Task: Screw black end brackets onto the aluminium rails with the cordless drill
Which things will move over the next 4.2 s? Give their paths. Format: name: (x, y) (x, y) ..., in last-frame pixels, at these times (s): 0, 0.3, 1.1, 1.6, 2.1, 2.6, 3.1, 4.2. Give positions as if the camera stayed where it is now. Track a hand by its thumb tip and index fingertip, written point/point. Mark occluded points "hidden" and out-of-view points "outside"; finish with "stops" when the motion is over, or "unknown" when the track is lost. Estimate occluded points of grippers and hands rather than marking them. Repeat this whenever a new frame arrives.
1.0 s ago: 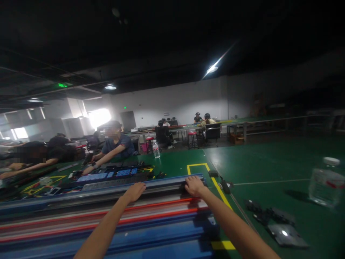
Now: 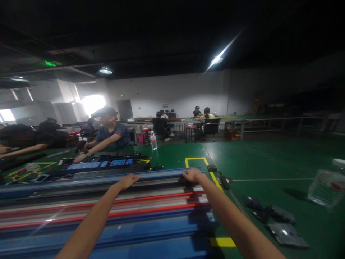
blue aluminium rail: (108, 183) (105, 181) (108, 178) (108, 175) (100, 179) (88, 185) (72, 192) (44, 256)
left hand: (139, 181)/(138, 179) (138, 178)/(137, 175) (137, 176)/(137, 172) (139, 173)/(139, 169) unknown
right hand: (185, 177)/(186, 174) (185, 175)/(186, 172) (185, 171)/(186, 167) (189, 168)/(190, 164) unknown

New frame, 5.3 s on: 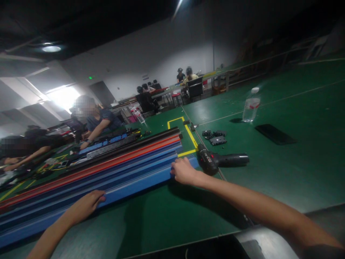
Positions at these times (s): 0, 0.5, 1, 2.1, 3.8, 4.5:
blue aluminium rail: (100, 201) (113, 200) (128, 195) (113, 202) (103, 203) (103, 203)
left hand: (103, 199)/(106, 197) (102, 209)/(106, 205) unknown
right hand: (172, 172)/(174, 172) (174, 179)/(175, 179) (173, 191)/(170, 184) (183, 179)/(182, 160) (161, 154)/(163, 146) (169, 135)/(169, 132)

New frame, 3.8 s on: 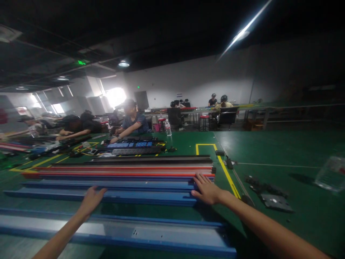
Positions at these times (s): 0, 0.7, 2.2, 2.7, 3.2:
short black aluminium rail: (140, 159) (144, 161) (147, 156) stops
right hand: (191, 189)/(193, 178) (199, 163)/(200, 159) (197, 159)/(198, 155) stops

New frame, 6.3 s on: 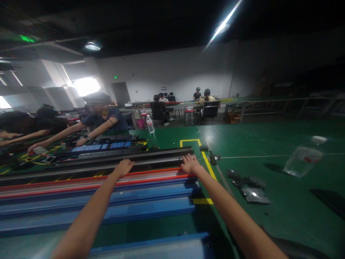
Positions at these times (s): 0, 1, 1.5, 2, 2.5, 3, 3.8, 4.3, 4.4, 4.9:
long black aluminium rail: (111, 165) (99, 166) stops
red aluminium rail: (100, 183) (77, 187) (85, 185) (94, 177) (94, 177) (84, 178) stops
blue aluminium rail: (97, 199) (97, 199) (97, 199) (97, 199) (97, 199) (82, 198) (75, 196) (83, 186) (84, 186) (78, 189)
left hand: (133, 166)/(132, 163) (118, 185)/(118, 179) (121, 181)/(120, 176) (127, 174)/(126, 170) (126, 172)/(124, 168) (122, 179)/(122, 179) (120, 184)/(118, 179) (118, 177)/(119, 176) (118, 176)/(120, 174) (120, 174)/(119, 172)
right hand: (181, 167)/(181, 160) (179, 177)/(180, 172) (183, 179)/(182, 174) (184, 174)/(184, 169) (184, 171)/(184, 167) (186, 181)/(187, 176) (189, 177)/(189, 170) unknown

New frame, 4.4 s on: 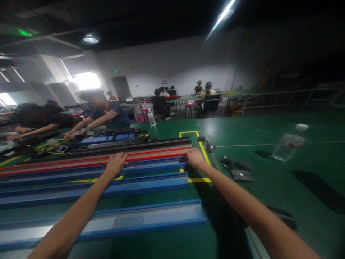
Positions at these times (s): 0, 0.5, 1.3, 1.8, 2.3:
blue aluminium rail: (94, 191) (94, 191) (71, 200) (73, 196) (81, 191)
left hand: (125, 161)/(126, 160) (126, 160)/(125, 159) (119, 177)/(119, 178) (119, 175)/(120, 172) (118, 172)/(119, 164)
right hand: (186, 159)/(186, 154) (186, 158)/(186, 153) (179, 177)/(180, 172) (186, 168)/(186, 163) (184, 164)/(183, 158)

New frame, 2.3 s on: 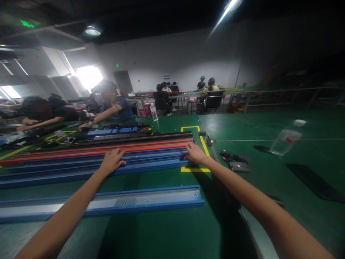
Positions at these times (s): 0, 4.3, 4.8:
blue aluminium rail: (94, 172) (137, 162) (137, 162)
left hand: (124, 161)/(125, 153) (155, 200)/(154, 183) (153, 200)/(153, 185)

